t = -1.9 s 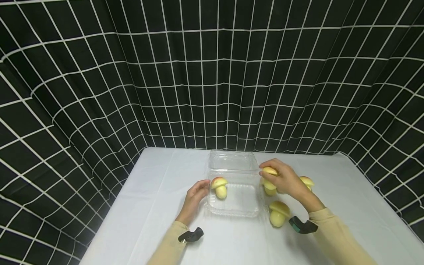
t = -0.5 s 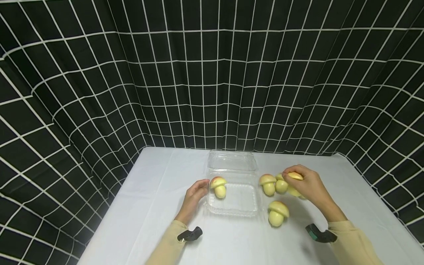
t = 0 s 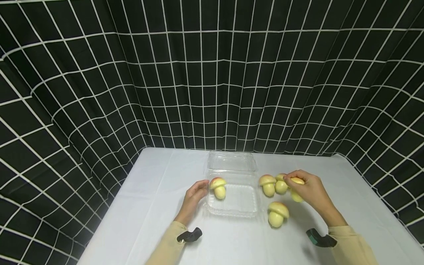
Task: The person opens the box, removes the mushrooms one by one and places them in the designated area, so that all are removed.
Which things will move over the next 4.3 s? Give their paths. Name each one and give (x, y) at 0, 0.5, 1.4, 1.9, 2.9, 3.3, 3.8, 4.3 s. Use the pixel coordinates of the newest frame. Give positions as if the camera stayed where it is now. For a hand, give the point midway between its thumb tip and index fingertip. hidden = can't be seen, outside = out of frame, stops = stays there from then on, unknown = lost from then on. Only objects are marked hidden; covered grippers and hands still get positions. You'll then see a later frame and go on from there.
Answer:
yellow toy mushroom with reddish cap: (297, 188) (300, 194) (300, 202) (300, 206) (298, 210) stops
right hand: (290, 179) (294, 183) (293, 192) (294, 196) (292, 201) (291, 201) (292, 200) (294, 197)

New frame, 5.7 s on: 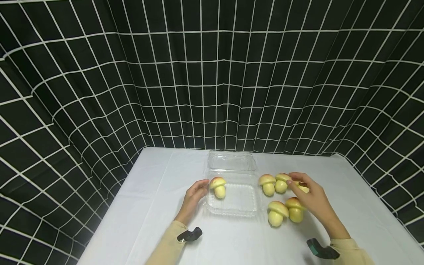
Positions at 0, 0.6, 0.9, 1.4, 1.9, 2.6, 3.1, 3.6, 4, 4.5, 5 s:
right hand: (293, 178) (281, 163) (275, 156) (261, 149) (249, 147) (232, 150) (225, 157) (221, 164) (219, 171) (217, 179) (216, 185)

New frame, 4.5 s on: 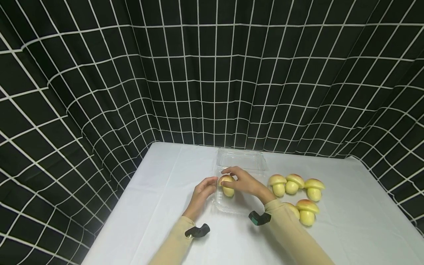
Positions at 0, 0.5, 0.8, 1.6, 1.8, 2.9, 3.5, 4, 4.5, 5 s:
yellow toy mushroom with reddish cap: (227, 186) (228, 188) (228, 190) (230, 191) (232, 189) (238, 189) (241, 187) (243, 187) (247, 189) (250, 189)
right hand: (226, 178) (225, 184) (227, 186) (229, 189) (229, 187) (235, 186) (237, 184) (240, 184) (244, 185) (248, 185)

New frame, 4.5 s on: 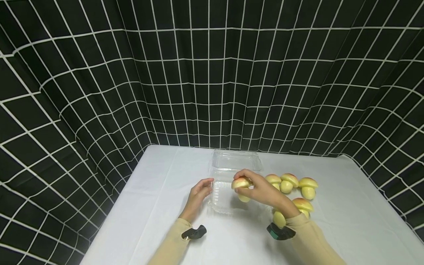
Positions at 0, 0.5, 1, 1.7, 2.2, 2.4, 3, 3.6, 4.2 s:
yellow toy mushroom with reddish cap: (242, 189) (245, 188) (250, 187) (260, 185) (267, 185) (271, 186) (286, 187) (307, 189) (319, 193)
right hand: (239, 185) (242, 185) (247, 182) (257, 180) (264, 180) (268, 181) (284, 181) (305, 181) (316, 185)

